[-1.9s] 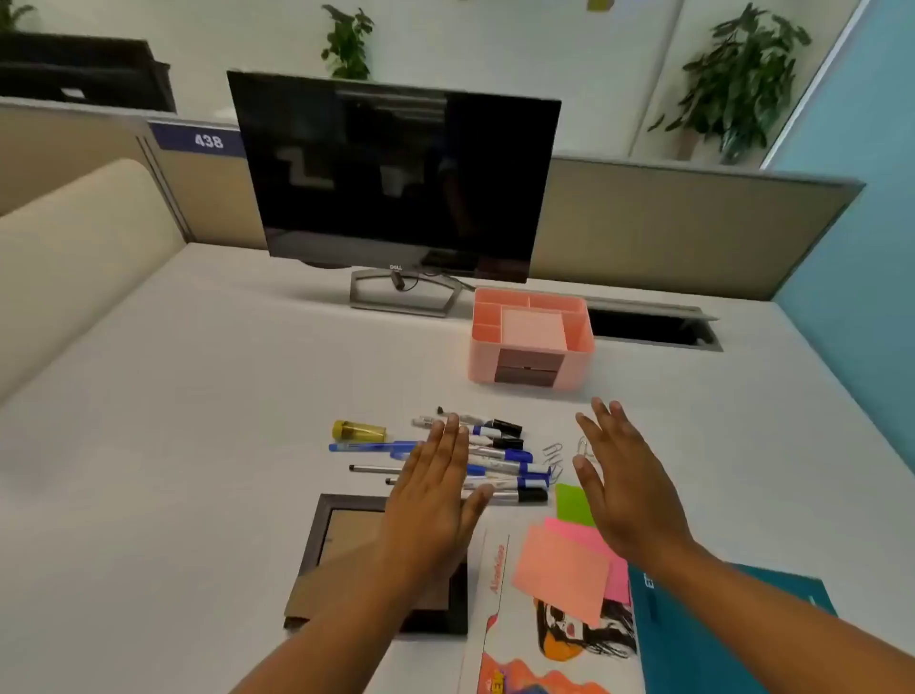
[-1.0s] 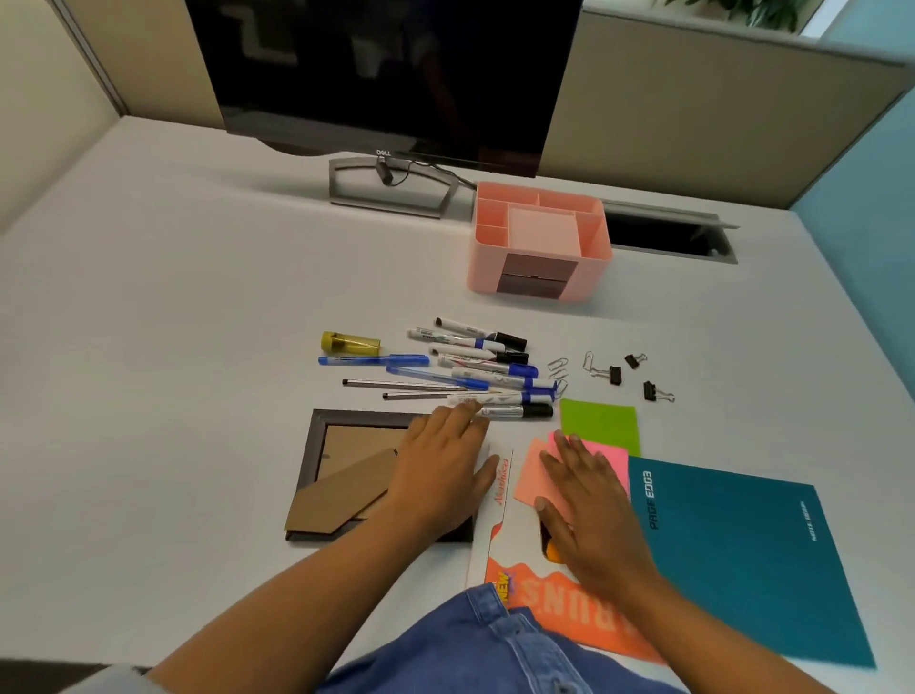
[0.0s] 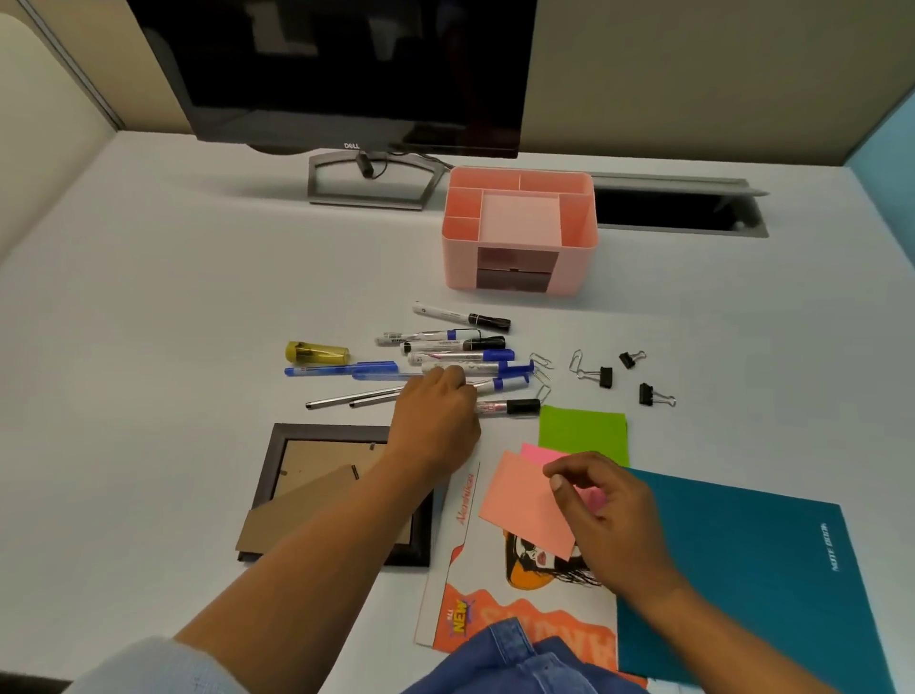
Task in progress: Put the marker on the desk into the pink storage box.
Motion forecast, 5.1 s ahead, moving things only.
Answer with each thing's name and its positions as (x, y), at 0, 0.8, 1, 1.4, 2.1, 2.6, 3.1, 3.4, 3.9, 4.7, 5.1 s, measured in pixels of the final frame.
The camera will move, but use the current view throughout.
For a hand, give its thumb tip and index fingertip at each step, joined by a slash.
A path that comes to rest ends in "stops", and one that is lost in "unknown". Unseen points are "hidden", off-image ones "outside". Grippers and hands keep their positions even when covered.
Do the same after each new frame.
white marker with black cap: (496, 408) (615, 251) (627, 197) (586, 227) (570, 226) stops
white marker with blue cap: (493, 385) (493, 385) (493, 385) (491, 398) (510, 362) (579, 307) (625, 198) (594, 220) (592, 228) stops
white marker with blue cap: (486, 369) (486, 369) (486, 369) (486, 369) (486, 369) (486, 369) (486, 369) (486, 369) (486, 369) (502, 375) (530, 362)
left hand: (478, 402)/(471, 394) (490, 372)/(480, 333) (482, 387)/(477, 368) (475, 405)/(468, 393) (484, 371)/(478, 353) (507, 385)/(491, 348) (483, 389)/(470, 365) (476, 389)/(469, 357) (480, 380)/(475, 354) (480, 374)/(478, 363) (507, 365)/(501, 353)
right hand: (552, 475)/(546, 469) (648, 241)/(657, 206) (657, 175)/(664, 146) (583, 231)/(580, 210) (566, 326)/(566, 314) (611, 295)/(608, 279) (642, 179)/(644, 167) (595, 217)/(594, 208) (603, 244)/(610, 206) (541, 393)/(540, 383) (555, 346)/(557, 339)

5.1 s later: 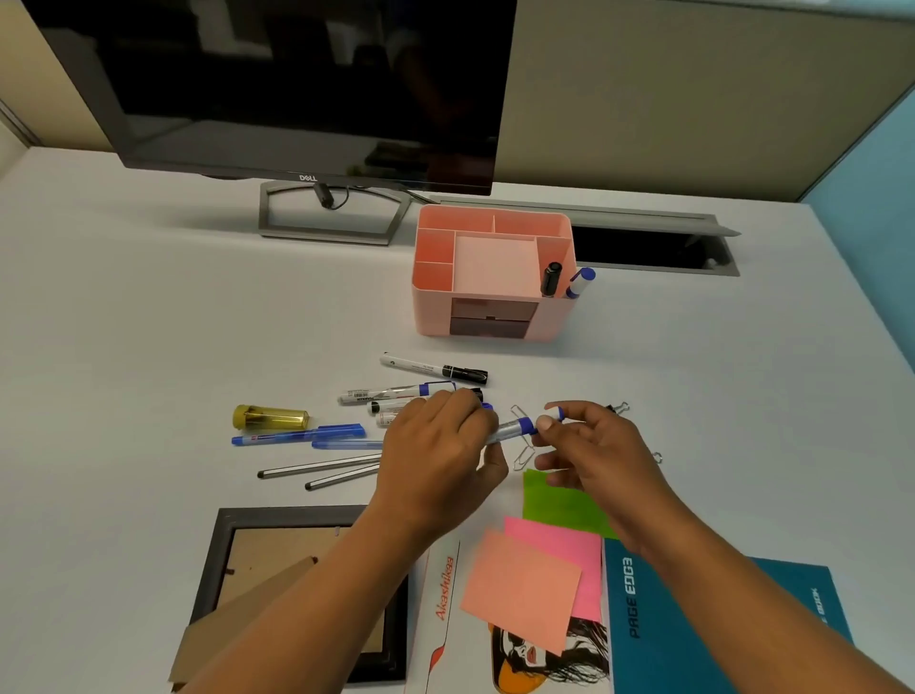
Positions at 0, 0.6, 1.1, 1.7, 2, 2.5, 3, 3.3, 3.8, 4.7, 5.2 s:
white marker with blue cap: (512, 428) (656, 240) (587, 249) (563, 265) stops
marker with solid blue cap: (386, 419) (386, 419) (386, 419) (386, 419) (386, 419) (386, 419) (467, 419) (472, 416) (524, 412) (603, 230) (578, 264)
left hand: (488, 438)/(482, 425) (454, 442)/(441, 411) (460, 446)/(446, 415) (447, 441)/(443, 407) (444, 436)/(437, 406) (439, 418)/(439, 409) (451, 409)/(454, 399) (455, 413)/(458, 404) (497, 424)/(490, 417) (443, 407)/(421, 377) (440, 398)/(418, 363)
right hand: (541, 419)/(542, 408) (705, 227)/(712, 195) (611, 222)/(599, 216) (598, 265)/(583, 248) (574, 408)/(570, 399) (534, 453)/(531, 440) (525, 455)/(527, 439) (532, 453)/(531, 440) (561, 402)/(556, 389) (630, 210)/(628, 186) (588, 268)/(578, 237)

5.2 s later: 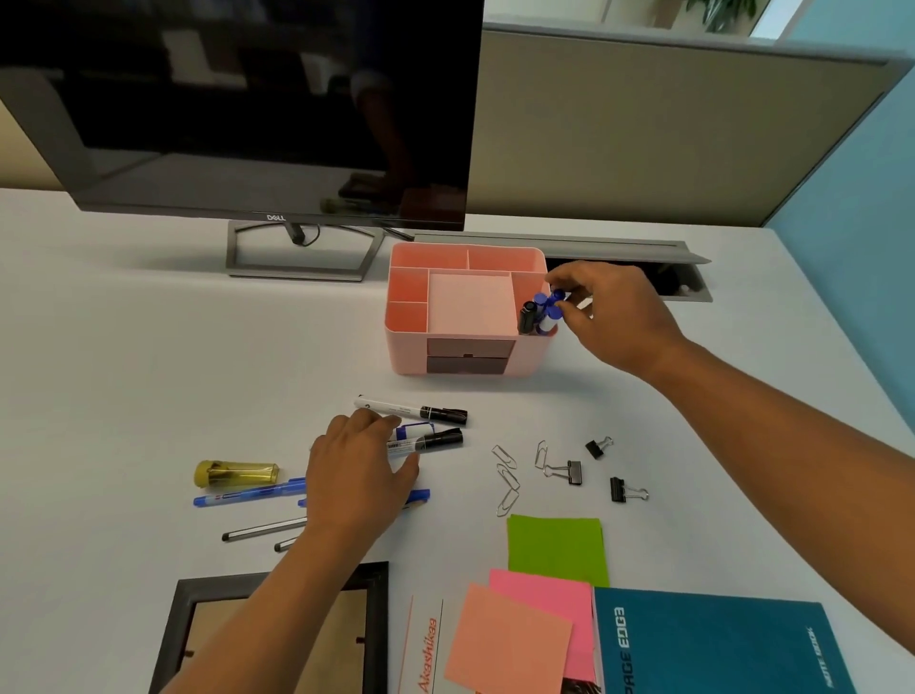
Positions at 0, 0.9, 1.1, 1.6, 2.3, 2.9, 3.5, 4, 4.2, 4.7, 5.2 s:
white marker with black cap: (423, 442) (423, 442) (434, 446) (439, 448) (565, 351) (561, 269) (550, 293) stops
white marker with blue cap: (406, 431) (406, 431) (406, 431) (406, 431) (406, 431) (406, 431) (394, 430) (429, 416) (460, 429) (553, 317) (569, 239)
left hand: (418, 444)/(395, 406) (412, 454)/(404, 438) (418, 449)/(414, 437) (425, 459)/(421, 443) (444, 443)/(424, 422) (382, 441)/(372, 405) (382, 429)/(377, 415) (421, 431)/(415, 413) (451, 446)/(447, 426) (440, 421)/(428, 395) (402, 418)/(407, 392)
right hand: (563, 305)/(552, 273) (525, 514)/(500, 505) (520, 517)/(495, 511) (522, 489)/(503, 479) (612, 339)/(620, 311) (589, 253)/(585, 234) (567, 295)/(545, 283) (571, 388)/(564, 377) (515, 430)/(509, 399) (603, 291)/(600, 275) (595, 218)/(590, 200)

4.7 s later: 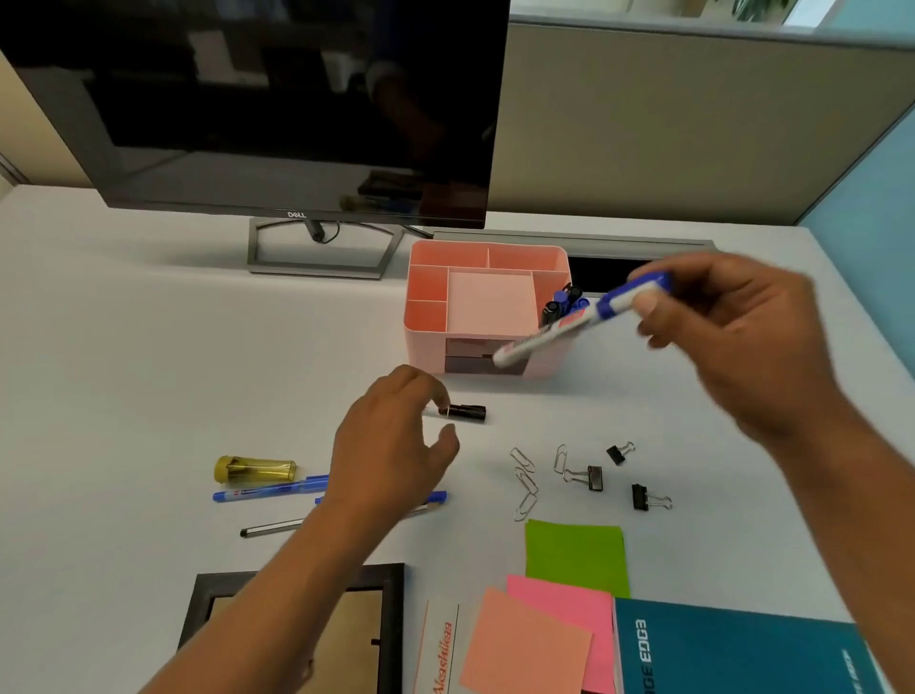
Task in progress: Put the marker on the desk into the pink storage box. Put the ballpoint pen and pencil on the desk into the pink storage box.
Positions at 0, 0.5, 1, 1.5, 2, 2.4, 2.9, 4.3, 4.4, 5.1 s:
white marker with blue cap: (582, 319) (596, 237) (562, 278) (551, 298) stops
white marker with black cap: (452, 412) (452, 412) (440, 418) (454, 394) (517, 408) (613, 264) (579, 259) (542, 287) stops
left hand: (458, 423)/(447, 396) (419, 418)/(425, 392) (408, 418)/(420, 399) (426, 409)/(432, 391) (486, 427)/(485, 398) (471, 438)/(437, 385) (463, 451)/(425, 396) (511, 629)/(472, 563) (510, 629)/(472, 563) (433, 538)/(438, 491)
right hand: (634, 293)/(632, 276) (624, 216)/(618, 197) (566, 273)/(564, 268) (607, 265)/(605, 266) (542, 411)/(543, 377) (647, 261)/(644, 226) (596, 256)/(583, 239) (521, 619)/(530, 547) stops

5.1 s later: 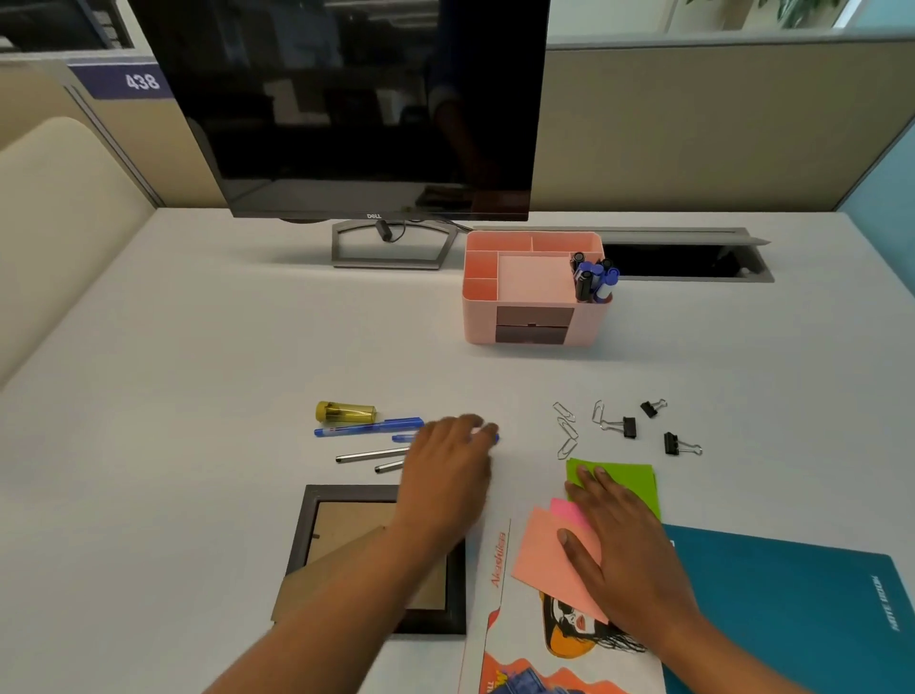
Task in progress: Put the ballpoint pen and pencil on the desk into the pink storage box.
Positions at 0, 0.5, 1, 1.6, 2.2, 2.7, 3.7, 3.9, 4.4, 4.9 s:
blue ballpoint pen: (369, 426) (372, 425) (447, 258) (464, 284) stops
blue ballpoint pen: (405, 438) (405, 438) (405, 438) (405, 438) (458, 424) (472, 401) (504, 262) (497, 270) (469, 287) (469, 287)
left hand: (489, 463)/(492, 425) (399, 419)/(404, 413) (447, 246)/(435, 231) (468, 285)/(456, 270) (431, 419)/(442, 417) (451, 405)/(453, 400) (433, 425)/(421, 401) (426, 429)/(416, 408) (444, 445)/(430, 416) (538, 548)/(521, 521)
right hand: (563, 529)/(569, 474) (563, 525)/(564, 483) (562, 526)/(567, 492) (563, 526)/(566, 492) (560, 523)/(567, 482) (558, 471)/(559, 443) (515, 254)/(512, 238) (501, 264)/(497, 246) (551, 386)/(548, 370) (552, 513)/(557, 485)

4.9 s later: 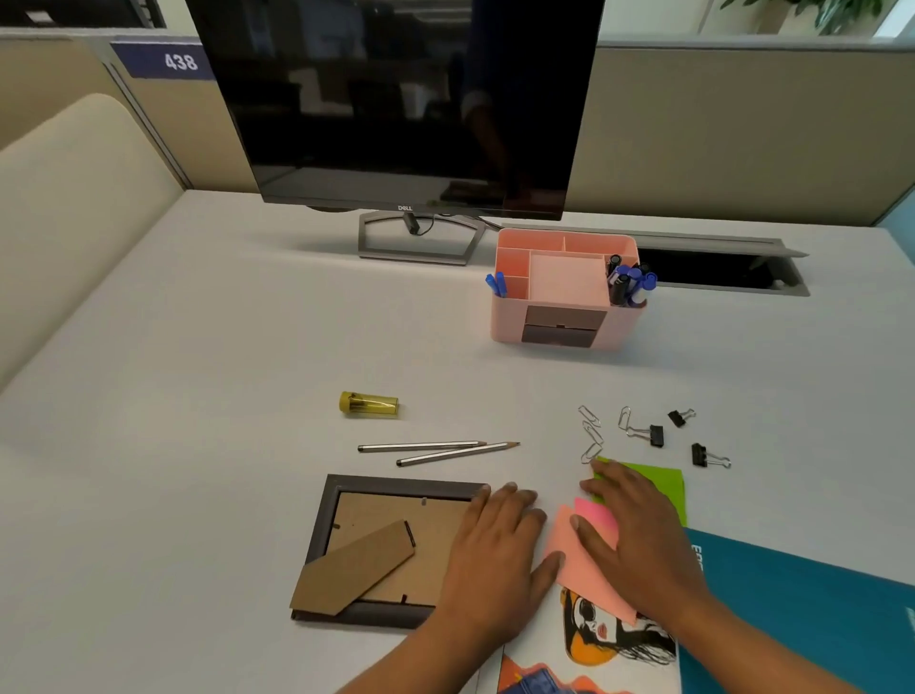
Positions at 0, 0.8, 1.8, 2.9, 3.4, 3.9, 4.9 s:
silver striped pencil: (420, 446) (420, 446) (465, 403) (508, 219) (501, 254) (495, 263) (495, 263)
silver striped pencil: (457, 454) (457, 454) (457, 454) (457, 454) (457, 454) (457, 454) (525, 432)
left hand: (563, 553)/(544, 524) (481, 465)/(487, 449) (451, 416)/(454, 393) (503, 218)/(496, 211) (490, 240)/(483, 247) (477, 386)/(471, 373) (531, 444)/(519, 416)
right hand: (577, 518)/(581, 490) (577, 519)/(581, 488) (577, 518)/(579, 491) (575, 515)/(577, 493) (575, 512)/(578, 492) (576, 518)/(581, 491) (556, 424)/(548, 405)

